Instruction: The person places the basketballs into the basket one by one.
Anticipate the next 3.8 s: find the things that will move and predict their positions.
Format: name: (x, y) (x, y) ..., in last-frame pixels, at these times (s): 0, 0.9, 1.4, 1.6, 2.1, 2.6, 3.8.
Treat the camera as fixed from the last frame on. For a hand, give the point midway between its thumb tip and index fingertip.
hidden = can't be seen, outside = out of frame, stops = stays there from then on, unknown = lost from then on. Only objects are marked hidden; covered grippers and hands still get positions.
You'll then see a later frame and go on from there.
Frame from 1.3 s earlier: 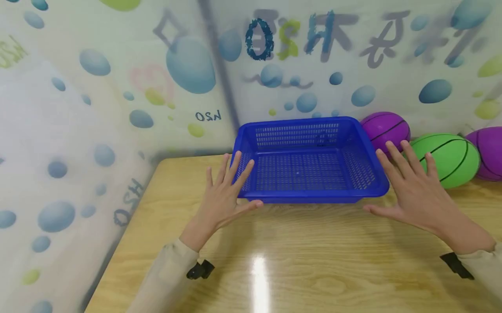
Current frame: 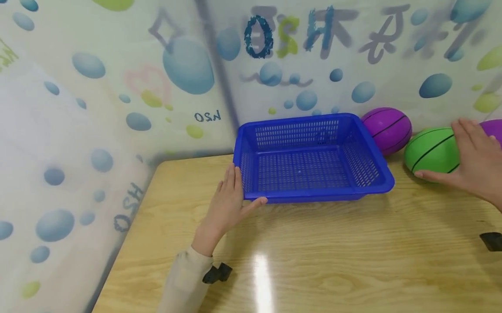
green basketball: (438, 155) (437, 154) (439, 144) (439, 135) (412, 125) (371, 132) (336, 164)
right hand: (432, 147) (439, 151) (446, 140) (447, 132) (417, 127) (376, 134) (337, 159)

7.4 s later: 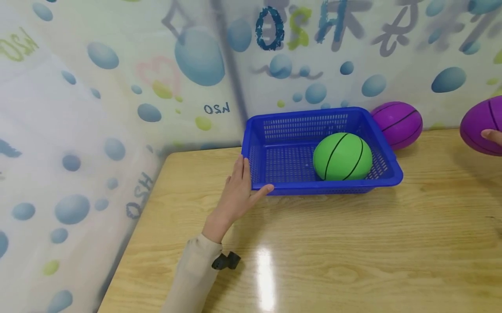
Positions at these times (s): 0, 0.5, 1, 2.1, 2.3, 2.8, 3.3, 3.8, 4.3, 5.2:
purple basketball: hidden hidden (459, 89) (344, 99) (326, 107) (292, 134) (273, 152) (272, 159) (273, 161) (282, 155)

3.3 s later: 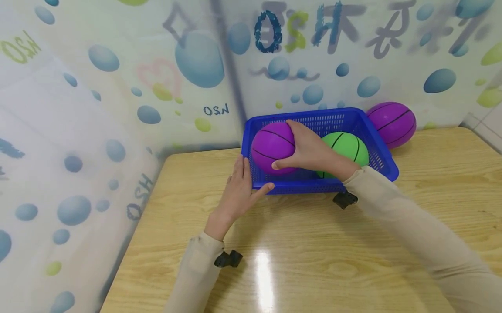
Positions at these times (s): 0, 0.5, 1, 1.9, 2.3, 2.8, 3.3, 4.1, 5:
right hand: (274, 142) (272, 151) (272, 154) (291, 142) (327, 114) (386, 101) (417, 104) (416, 111) (411, 115)

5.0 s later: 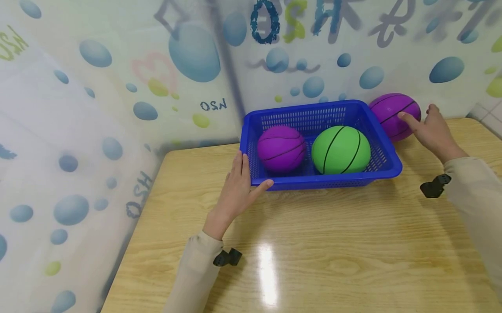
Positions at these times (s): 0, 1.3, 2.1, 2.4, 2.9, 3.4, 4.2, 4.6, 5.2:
purple basketball: (395, 116) (394, 116) (396, 115) (403, 111) (413, 95) (399, 91) (375, 85) (357, 88) (338, 93)
right hand: (416, 107) (401, 117) (401, 116) (413, 110) (423, 94) unknown

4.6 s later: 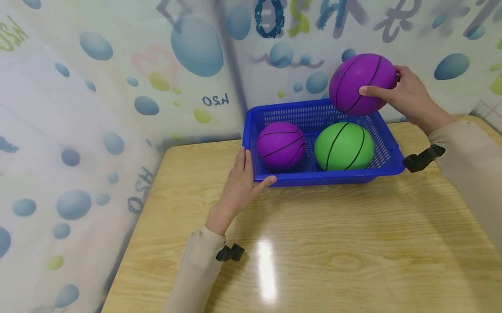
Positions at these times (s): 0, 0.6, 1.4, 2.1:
purple basketball: (363, 84) (344, 89) (317, 98) (314, 105)
right hand: (376, 76) (350, 77) (311, 88) (310, 91)

